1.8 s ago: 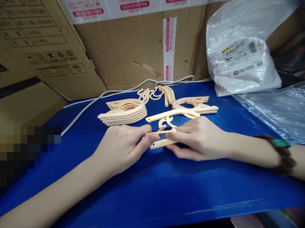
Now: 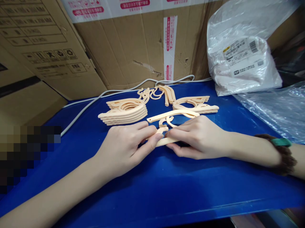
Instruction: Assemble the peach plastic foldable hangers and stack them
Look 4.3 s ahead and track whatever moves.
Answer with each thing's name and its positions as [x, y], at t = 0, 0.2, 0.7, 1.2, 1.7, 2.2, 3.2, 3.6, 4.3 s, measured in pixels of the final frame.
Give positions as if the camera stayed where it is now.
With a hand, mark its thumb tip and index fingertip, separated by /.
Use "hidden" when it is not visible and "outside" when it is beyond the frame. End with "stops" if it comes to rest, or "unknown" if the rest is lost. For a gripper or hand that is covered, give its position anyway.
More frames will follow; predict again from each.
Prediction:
left hand: [158, 136]/[152, 144] [158, 135]/[150, 142] [155, 134]/[143, 146] [153, 133]/[140, 145] [150, 130]/[144, 143] [161, 142]/[146, 147] [160, 138]/[144, 139] [161, 137]/[143, 139] [155, 137]/[143, 139]
right hand: [170, 144]/[173, 144] [170, 145]/[172, 144] [170, 142]/[170, 141] [171, 140]/[171, 137] [171, 135]/[170, 133] [171, 138]/[169, 135] stops

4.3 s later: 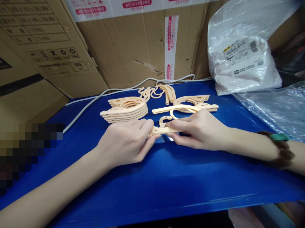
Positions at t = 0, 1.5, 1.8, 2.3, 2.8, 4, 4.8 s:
left hand: [156, 133]/[144, 136] [156, 136]/[145, 141] [156, 136]/[145, 141] [156, 137]/[145, 142] [156, 137]/[145, 142] [156, 136]/[144, 143] [158, 141]/[144, 145]
right hand: [171, 135]/[170, 134] [170, 135]/[164, 130] [170, 135]/[165, 131] stops

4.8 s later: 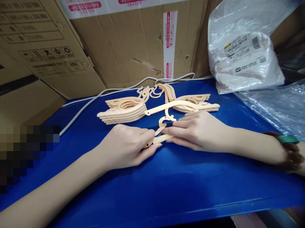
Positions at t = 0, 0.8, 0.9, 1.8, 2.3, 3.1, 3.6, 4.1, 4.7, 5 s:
partly assembled peach folding hanger: [165, 133] [165, 131] [165, 132] [165, 132] [164, 130] [163, 129] [167, 133] [169, 137] [177, 143] [178, 142]
left hand: [157, 143]/[143, 148] [151, 150]/[147, 155] [152, 150]/[148, 154] [155, 148]/[149, 153] [153, 142]/[148, 146] [154, 141]/[148, 145] [157, 147]/[151, 151] [153, 147]/[149, 151] [148, 161]/[150, 164] [147, 161]/[158, 158]
right hand: [170, 139]/[166, 133] [169, 140]/[163, 132] [170, 139]/[163, 132] [170, 138]/[163, 131] [169, 134]/[166, 128] [172, 124]/[172, 122] [171, 123]/[166, 115] [172, 127]/[167, 121] [179, 113]/[168, 111] [180, 117]/[169, 113]

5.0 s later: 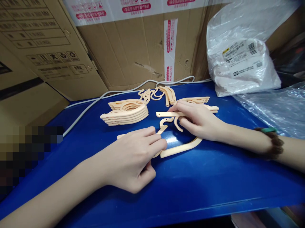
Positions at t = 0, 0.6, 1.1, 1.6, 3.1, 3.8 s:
partly assembled peach folding hanger: [179, 142] [178, 141] [179, 139] [180, 140] [180, 130] [180, 131]
left hand: [149, 160]/[160, 158] [155, 144]/[160, 148] [153, 135]/[158, 141] [156, 138]/[170, 140] [163, 145]/[168, 142] [164, 145]/[167, 143]
right hand: [180, 119]/[169, 115] [177, 111]/[167, 105] [176, 104]/[175, 109] [177, 105]/[177, 109] [179, 114]/[182, 118] [177, 115]/[175, 117]

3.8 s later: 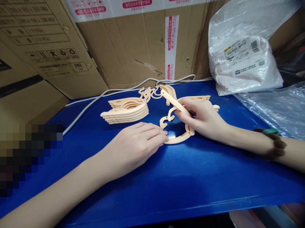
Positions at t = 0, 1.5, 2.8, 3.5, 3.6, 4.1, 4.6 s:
partly assembled peach folding hanger: [180, 130] [173, 133] [168, 136] [156, 135] [156, 134] [161, 132] [161, 125]
peach plastic hanger arm: [216, 108] [216, 108] [216, 108] [216, 108] [216, 108] [195, 110] [188, 109]
left hand: [164, 144]/[167, 142] [157, 135]/[153, 139] [161, 133]/[152, 127] [152, 129]/[151, 122] [153, 128]/[153, 123] [159, 128]/[159, 125] [154, 117]/[155, 122]
right hand: [177, 114]/[175, 116] [174, 124]/[168, 123] [167, 132]/[178, 131] [175, 119]/[173, 116] [175, 121]/[174, 117] [188, 104]/[190, 105] [193, 93]/[189, 93]

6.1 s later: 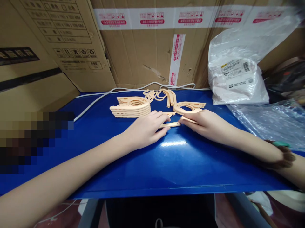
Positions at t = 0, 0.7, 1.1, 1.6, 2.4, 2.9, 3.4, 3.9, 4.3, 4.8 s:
left hand: [169, 128]/[171, 123] [170, 131]/[171, 126] [171, 124]/[167, 128] [171, 122]/[169, 124] [169, 125]/[172, 120] [169, 125]/[173, 120] [170, 125]/[173, 122] [169, 126]/[174, 119] stops
right hand: [180, 121]/[187, 128] [181, 116]/[178, 122] [183, 117]/[182, 121] [180, 121]/[179, 129] [180, 125]/[185, 128] [180, 124]/[183, 128] [181, 125]/[184, 127] [181, 126]/[188, 129] [179, 125]/[186, 131] [180, 126]/[187, 129]

